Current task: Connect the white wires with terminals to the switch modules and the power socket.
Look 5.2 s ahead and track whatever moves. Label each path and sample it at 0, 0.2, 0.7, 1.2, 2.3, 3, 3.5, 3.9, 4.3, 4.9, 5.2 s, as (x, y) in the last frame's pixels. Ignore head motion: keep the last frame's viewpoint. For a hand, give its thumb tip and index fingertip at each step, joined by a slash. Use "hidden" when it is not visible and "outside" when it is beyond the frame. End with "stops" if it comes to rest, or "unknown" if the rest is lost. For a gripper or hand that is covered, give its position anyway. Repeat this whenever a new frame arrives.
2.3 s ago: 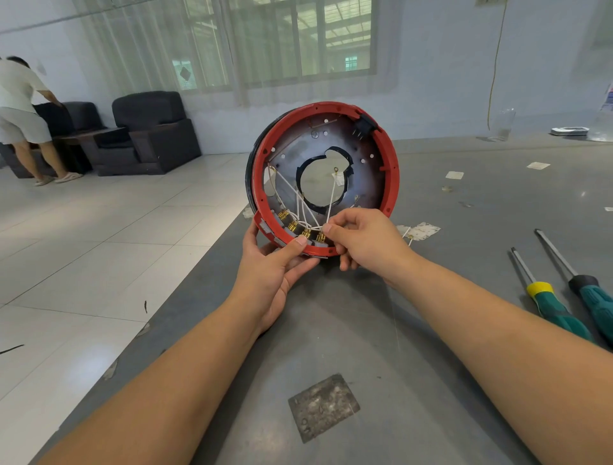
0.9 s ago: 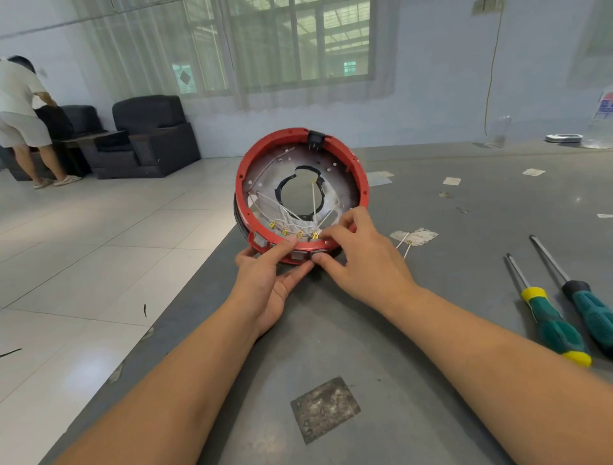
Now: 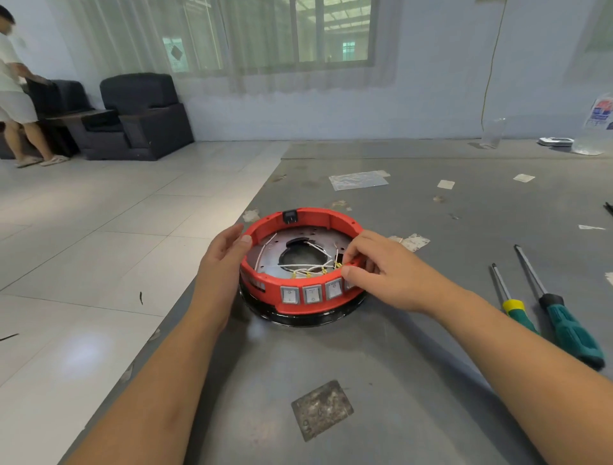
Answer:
round red and black appliance housing: (303, 266) (303, 279) (312, 298) stops
left hand: (249, 238)/(248, 224) (251, 251)/(265, 233) (338, 277)/(337, 257) (334, 254)/(330, 251) (333, 259)/(321, 256) (314, 259)/(319, 240) (320, 270)/(336, 249) (306, 265)/(320, 251) (308, 265)/(322, 257) (314, 247)/(289, 239) (325, 261)/(327, 250)
right hand: (340, 269)/(349, 269) (340, 267)/(356, 274) (366, 270)/(358, 275) (343, 261)/(343, 269) (353, 259)/(334, 251) (332, 281)/(346, 285) (337, 279)/(338, 284) (341, 273)/(337, 273) (337, 275)/(336, 275) (340, 268)/(353, 273) (344, 261)/(357, 267)

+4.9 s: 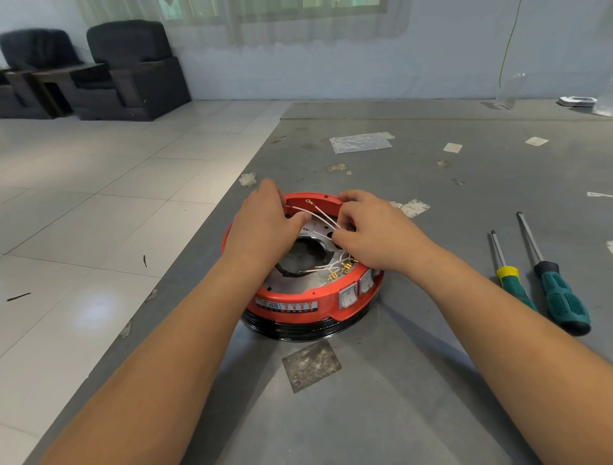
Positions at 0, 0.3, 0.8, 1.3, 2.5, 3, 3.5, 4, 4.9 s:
round red and black appliance housing: (304, 267) (304, 267) (304, 267) (304, 267) (295, 273) stops
left hand: (308, 212)/(283, 203) (319, 226)/(322, 215) (319, 219)/(325, 218) (323, 259)/(321, 258) (261, 217)/(271, 193) (244, 215)/(263, 203) (242, 211)/(256, 197) (246, 215)/(263, 216) (249, 219)/(256, 224)
right hand: (334, 233)/(346, 239) (338, 226)/(350, 232) (340, 226)/(345, 233) (338, 234)/(351, 237) (321, 236)/(315, 233) (240, 285)/(252, 277) (259, 273)/(267, 270) (265, 270)/(271, 262) (254, 224)/(255, 233)

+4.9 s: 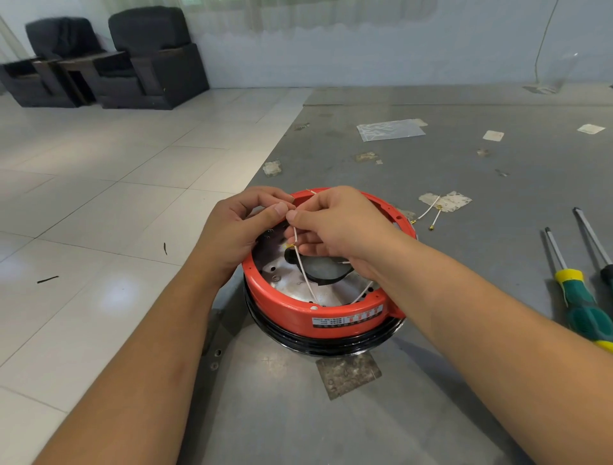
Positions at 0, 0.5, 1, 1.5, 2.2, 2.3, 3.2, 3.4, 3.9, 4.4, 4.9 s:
left hand: (281, 209)/(287, 214) (262, 200)/(279, 197) (263, 225)/(285, 203) (262, 223)/(286, 202) (262, 225)/(288, 203) (262, 226)/(288, 204) (265, 226)/(289, 207) (264, 225)/(287, 207) (264, 225)/(287, 205) (266, 224)/(288, 206) (272, 222)/(286, 196)
right hand: (287, 215)/(289, 225) (295, 222)/(292, 232) (285, 239)/(286, 255) (277, 238)/(280, 251) (275, 237)/(283, 249) (275, 237)/(281, 248) (274, 239)/(278, 246) (276, 240)/(275, 241) (275, 240)/(273, 241) (306, 213)/(303, 210) (349, 225)/(355, 201)

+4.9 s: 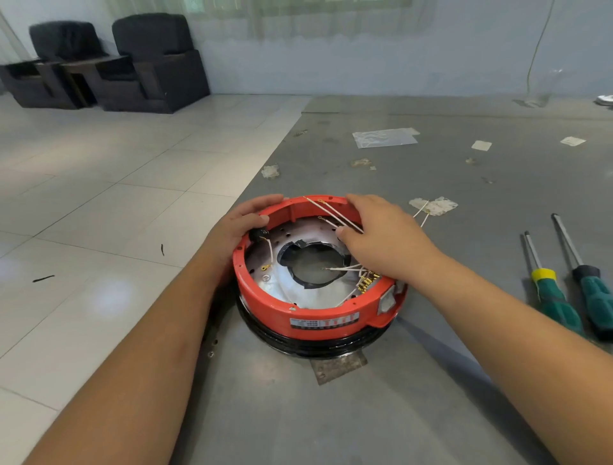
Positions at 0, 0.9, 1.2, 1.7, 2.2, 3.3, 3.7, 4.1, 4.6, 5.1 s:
round red and black appliance housing: (320, 275) (323, 276) (324, 276) (334, 279) stops
short white wire with brass terminal: (424, 220) (424, 220) (419, 216) (380, 181) (334, 211) (327, 212) (331, 220) (318, 224) (315, 229) (312, 231)
left hand: (268, 222)/(282, 197) (267, 223)/(286, 202) (269, 223)/(288, 202) (270, 208)/(286, 191) (338, 230)/(329, 208) (307, 216)/(306, 211) (306, 217)/(312, 218) (303, 224)/(310, 225) (304, 230)/(312, 232) (304, 232)/(302, 236)
right hand: (340, 225)/(346, 203) (428, 222)/(432, 216) (427, 227)/(415, 208) (381, 180)/(381, 174) (334, 211)/(324, 216) (324, 212)/(324, 213) (318, 218)/(315, 214) (318, 222)/(318, 223) (313, 229)/(311, 232) (308, 229)/(312, 234)

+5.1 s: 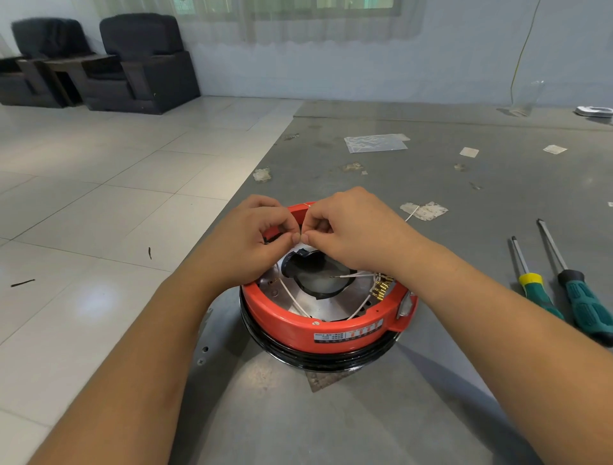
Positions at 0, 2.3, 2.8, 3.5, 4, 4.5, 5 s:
short white wire with brass terminal: (306, 235) (276, 245) (276, 246) (274, 245) (274, 246) (273, 246) (290, 243)
left hand: (298, 236)/(296, 240) (264, 220)/(277, 213) (259, 227)/(284, 215) (251, 293)/(252, 244) (258, 299)/(255, 250) (258, 299)/(257, 250) (257, 293)/(260, 245)
right hand: (302, 233)/(306, 238) (274, 239)/(276, 246) (271, 232)/(276, 241) (273, 238)/(278, 244) (272, 236)/(276, 244) (271, 237)/(274, 244) (302, 195)/(294, 193)

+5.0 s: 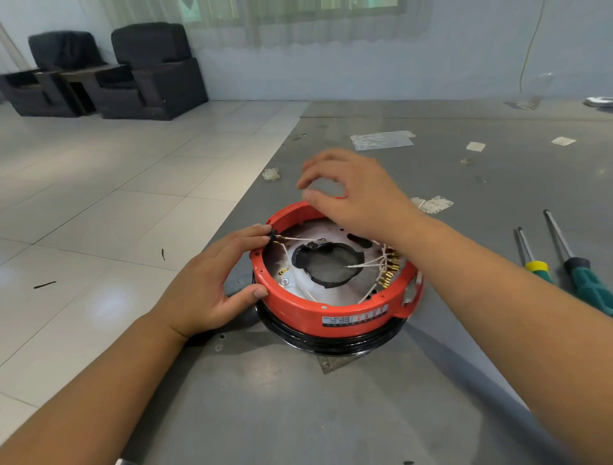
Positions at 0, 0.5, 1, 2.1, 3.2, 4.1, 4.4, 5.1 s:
short white wire with brass terminal: (421, 204) (410, 214) (407, 183) (311, 218) (308, 223) (289, 227) (284, 236) (284, 237)
left hand: (269, 282)/(270, 239) (271, 192)/(288, 213) (278, 205)/(293, 215) (292, 219)/(295, 222) (296, 219)/(301, 224) (259, 238)/(265, 235) (266, 278)/(267, 233) (272, 290)/(268, 232)
right hand: (309, 191)/(302, 189) (399, 219)/(393, 215) (399, 182)/(398, 187) (316, 216)/(310, 215) (306, 222)/(306, 222) (293, 221)/(295, 228) (286, 233)/(287, 237) (286, 233)/(288, 235)

